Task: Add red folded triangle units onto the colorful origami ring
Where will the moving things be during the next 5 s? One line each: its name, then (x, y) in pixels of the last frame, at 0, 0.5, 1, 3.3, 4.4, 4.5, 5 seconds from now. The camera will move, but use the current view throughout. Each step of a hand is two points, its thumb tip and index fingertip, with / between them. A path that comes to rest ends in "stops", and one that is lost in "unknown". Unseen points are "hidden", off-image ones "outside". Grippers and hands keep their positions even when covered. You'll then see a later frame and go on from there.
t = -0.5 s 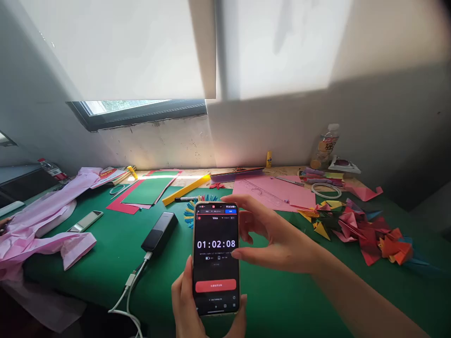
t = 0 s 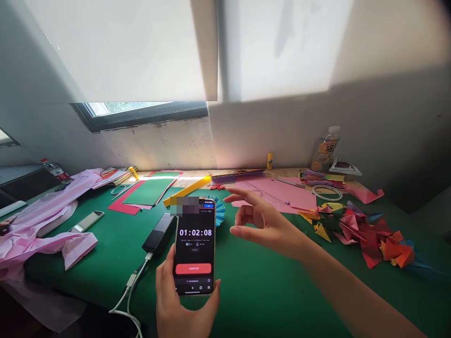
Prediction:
black smartphone: (195, 246) (160, 232) hidden (163, 222) stops
colorful origami ring: (216, 212) (216, 212) (216, 212) (216, 216) (275, 260) stops
left hand: (209, 272)/(174, 244) (169, 250)/(148, 228) unknown
right hand: (232, 231)/(227, 190) (232, 232)/(225, 194) (230, 232)/(222, 199) (229, 198)/(224, 196) (328, 229)/(326, 221) (344, 211)/(347, 202) (349, 197)/(344, 192)

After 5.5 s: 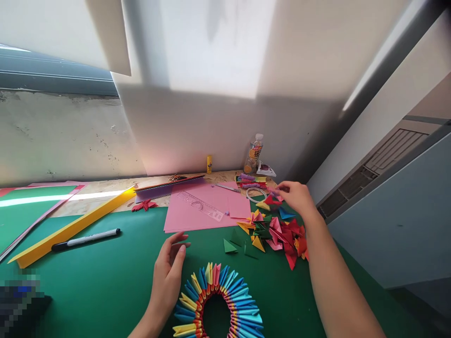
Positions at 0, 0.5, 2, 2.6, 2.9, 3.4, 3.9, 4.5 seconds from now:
purple folded triangle unit: (276, 192) (208, 243) (213, 263) (208, 266) (209, 269) (214, 265) stops
red folded triangle unit: (272, 200) (216, 243) stops
left hand: (184, 243)/(184, 234) (208, 261)/(205, 233) (210, 268)/(216, 266) (205, 265)/(211, 267) (206, 265)/(210, 271) (206, 275)/(215, 275) (200, 282)/(214, 270) (206, 283)/(219, 274)
right hand: (276, 191)/(274, 192) (214, 236)/(219, 228) (216, 261)/(217, 259) (213, 268)/(211, 263) (213, 267)/(210, 265) (218, 266)/(215, 267) (216, 282)/(216, 272) (218, 276)/(214, 277)

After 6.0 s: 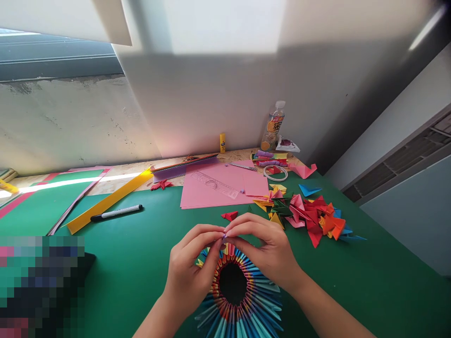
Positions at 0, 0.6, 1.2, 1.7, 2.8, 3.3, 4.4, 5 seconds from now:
purple folded triangle unit: (224, 238) (226, 237) (224, 233) (223, 234) (230, 231) (238, 231) (234, 233) (235, 233)
left hand: (219, 245)/(229, 239) (222, 245)/(231, 232) (218, 239)/(219, 223) (220, 234)/(218, 224) (223, 252)/(238, 245) (227, 245)/(234, 258) (227, 252)/(228, 243) (228, 251)/(229, 243)
right hand: (229, 238)/(225, 239) (229, 238)/(226, 233) (234, 235)/(229, 236) (233, 243)/(232, 241) (235, 226)/(233, 221) (236, 228)/(236, 222) stops

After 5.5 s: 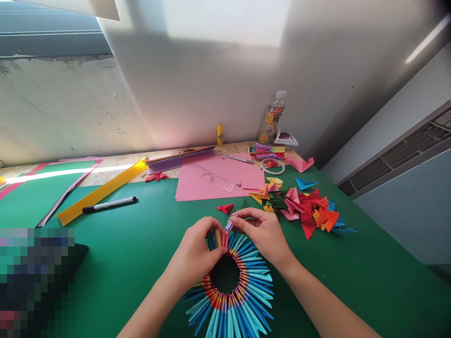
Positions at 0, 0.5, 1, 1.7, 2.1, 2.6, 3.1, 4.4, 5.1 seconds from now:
purple folded triangle unit: (229, 225) (229, 226) (229, 226) (228, 226) (227, 228) (226, 229) (224, 233) stops
right hand: (231, 218)/(231, 219) (230, 218)/(230, 219) (229, 220)/(228, 218) (229, 220)/(228, 217) (226, 224)/(225, 222) (224, 230)/(224, 226) (226, 234)/(223, 233) (225, 236)/(222, 235) (224, 235)/(219, 234)

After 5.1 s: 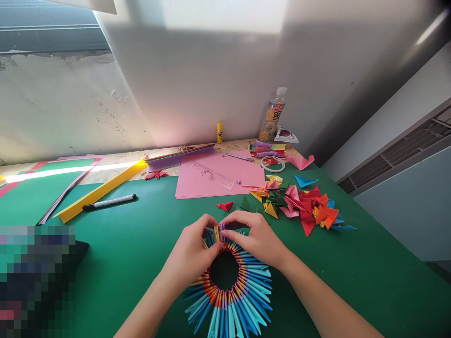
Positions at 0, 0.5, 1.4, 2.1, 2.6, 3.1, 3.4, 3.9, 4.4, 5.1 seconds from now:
purple folded triangle unit: (222, 232) (219, 233) (221, 233) (211, 235) stops
left hand: (219, 241)/(221, 233) (222, 242)/(219, 232) (211, 215)/(218, 229) (208, 214)/(214, 227) (202, 207)/(213, 224) (200, 207)/(211, 222) (198, 206)/(207, 215) stops
right hand: (224, 232)/(219, 231) (224, 231)/(216, 230) (226, 225)/(216, 224) (223, 232)/(210, 223) (239, 208)/(231, 207) (266, 193)/(257, 190) (264, 195)/(257, 193) (261, 192)/(257, 196) (258, 189)/(253, 188) (255, 192)/(248, 187)

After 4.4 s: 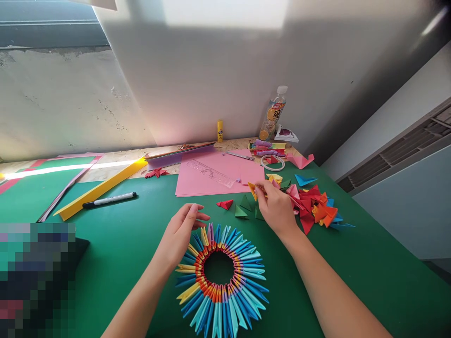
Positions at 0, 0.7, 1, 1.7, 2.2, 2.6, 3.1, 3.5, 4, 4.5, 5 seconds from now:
yellow folded triangle unit: (253, 191) (251, 191) (248, 193) (240, 198) (238, 195) (243, 191) (246, 191) (245, 192) (244, 192) (245, 194) (247, 207)
right hand: (258, 188)/(253, 186) (255, 190)/(248, 186) (251, 193)/(249, 182) (246, 197)/(242, 195) (239, 202)/(241, 197) (242, 200)/(244, 193) (249, 196)/(248, 188) (247, 195)/(247, 189) (245, 195)/(247, 190) (244, 197)/(247, 196) (315, 194)/(311, 191)

